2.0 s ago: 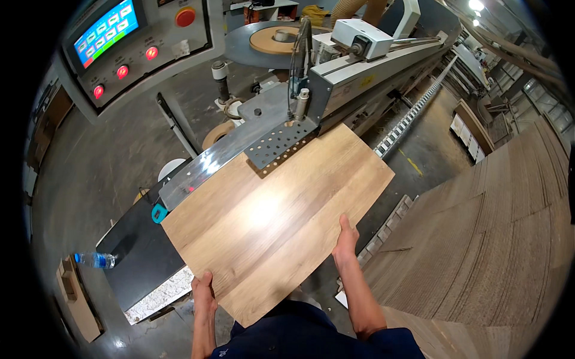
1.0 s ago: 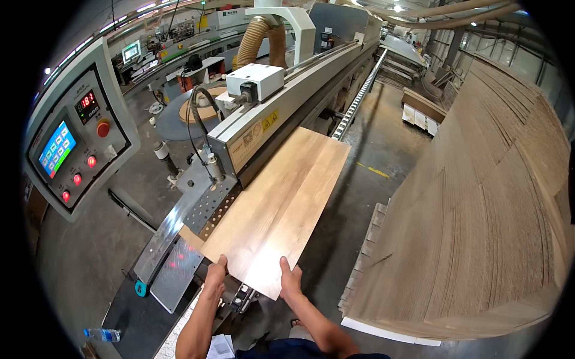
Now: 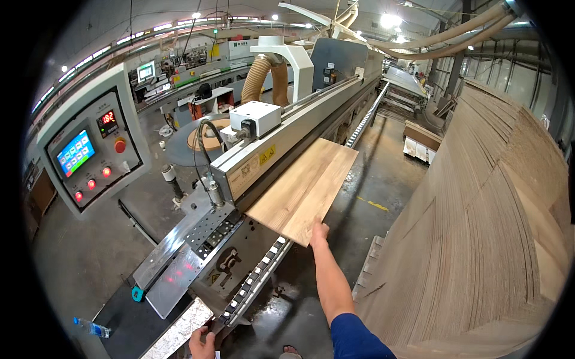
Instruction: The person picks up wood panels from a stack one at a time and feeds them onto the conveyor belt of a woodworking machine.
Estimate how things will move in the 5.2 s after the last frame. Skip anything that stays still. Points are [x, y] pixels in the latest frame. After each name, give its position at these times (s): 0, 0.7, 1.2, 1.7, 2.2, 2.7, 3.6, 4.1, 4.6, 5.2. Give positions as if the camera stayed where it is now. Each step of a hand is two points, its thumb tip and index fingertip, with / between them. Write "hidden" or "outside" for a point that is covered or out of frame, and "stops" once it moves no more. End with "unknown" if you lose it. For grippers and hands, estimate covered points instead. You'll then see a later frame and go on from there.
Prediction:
light wood-grain panel: [304, 187] outside stops
left hand: [211, 333]/[207, 328] [241, 348]/[240, 345] [249, 357]/[250, 353] outside outside outside outside stops
right hand: [317, 218]/[315, 220] [398, 309]/[400, 302] [551, 274]/[560, 258] [551, 272]/[547, 259] stops

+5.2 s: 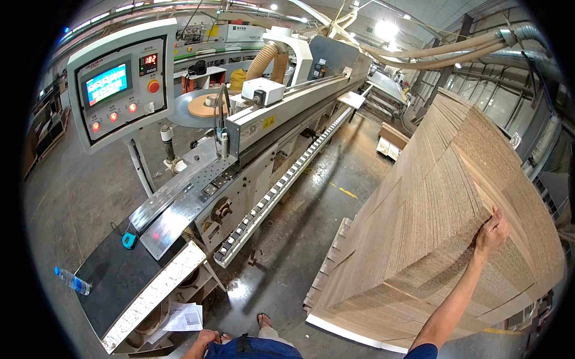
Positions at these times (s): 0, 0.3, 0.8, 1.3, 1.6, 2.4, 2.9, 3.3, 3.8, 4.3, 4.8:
left hand: [217, 333]/[218, 338] [217, 335]/[218, 339] [218, 335]/[220, 341] [218, 336]/[220, 341] [218, 336]/[220, 341] [218, 336]/[220, 340] [225, 342]/[226, 344] [226, 344]/[227, 345] [229, 343]/[230, 343] [234, 344]/[236, 343] [240, 341]/[247, 338]

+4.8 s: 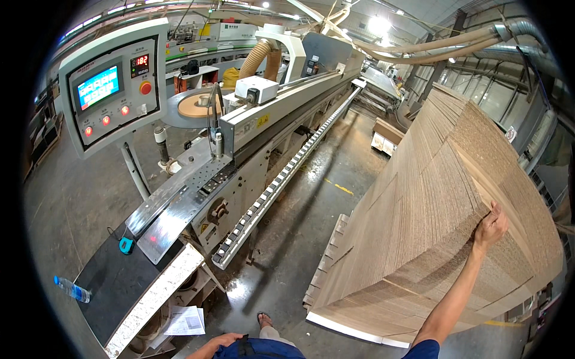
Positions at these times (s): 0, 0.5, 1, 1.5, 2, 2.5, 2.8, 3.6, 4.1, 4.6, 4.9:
left hand: [242, 342]/[248, 339] [242, 345]/[247, 342] [239, 347]/[244, 345] [242, 344]/[243, 343] [243, 343]/[242, 342] [226, 341]/[226, 342] stops

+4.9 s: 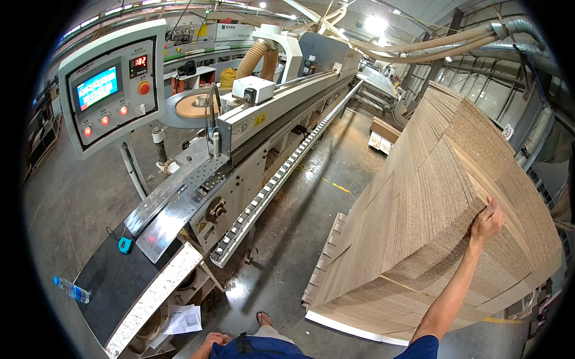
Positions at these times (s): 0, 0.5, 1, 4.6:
right hand: [493, 201]/[491, 196] [494, 201]/[491, 197] [493, 201]/[490, 198] [479, 206]/[489, 199]

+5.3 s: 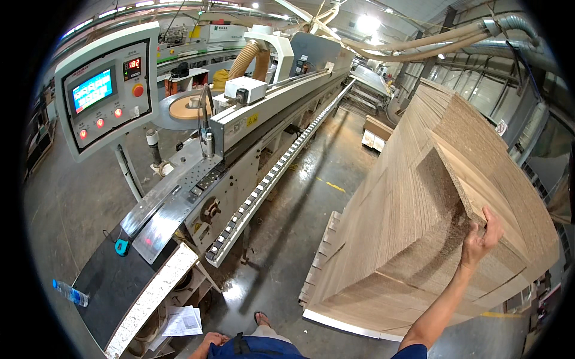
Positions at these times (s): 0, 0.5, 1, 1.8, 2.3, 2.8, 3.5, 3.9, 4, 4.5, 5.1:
right hand: [473, 219]/[486, 210] [477, 223]/[486, 212] [480, 229]/[486, 213] [479, 227]/[487, 212] [479, 225]/[487, 212] [478, 222]/[487, 213] [478, 224]/[487, 212] [479, 227]/[486, 212] [480, 228]/[487, 213] [479, 224]/[486, 213] [478, 222]/[485, 213]

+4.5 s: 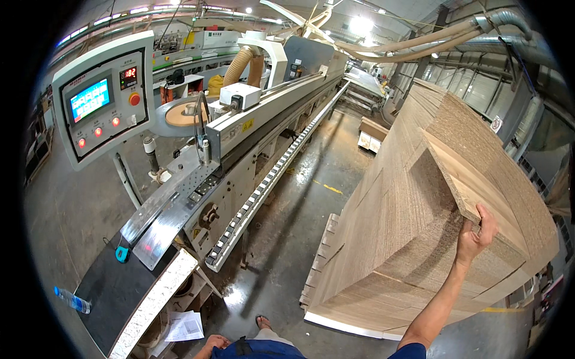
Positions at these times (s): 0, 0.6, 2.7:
light wood-grain panel: [466, 185] [466, 184] [443, 169]
left hand: [224, 343]/[226, 342] [227, 337]/[226, 340] [446, 174]/[448, 170]
right hand: [473, 216]/[479, 205] [472, 215]/[479, 205] [498, 233]/[509, 232]

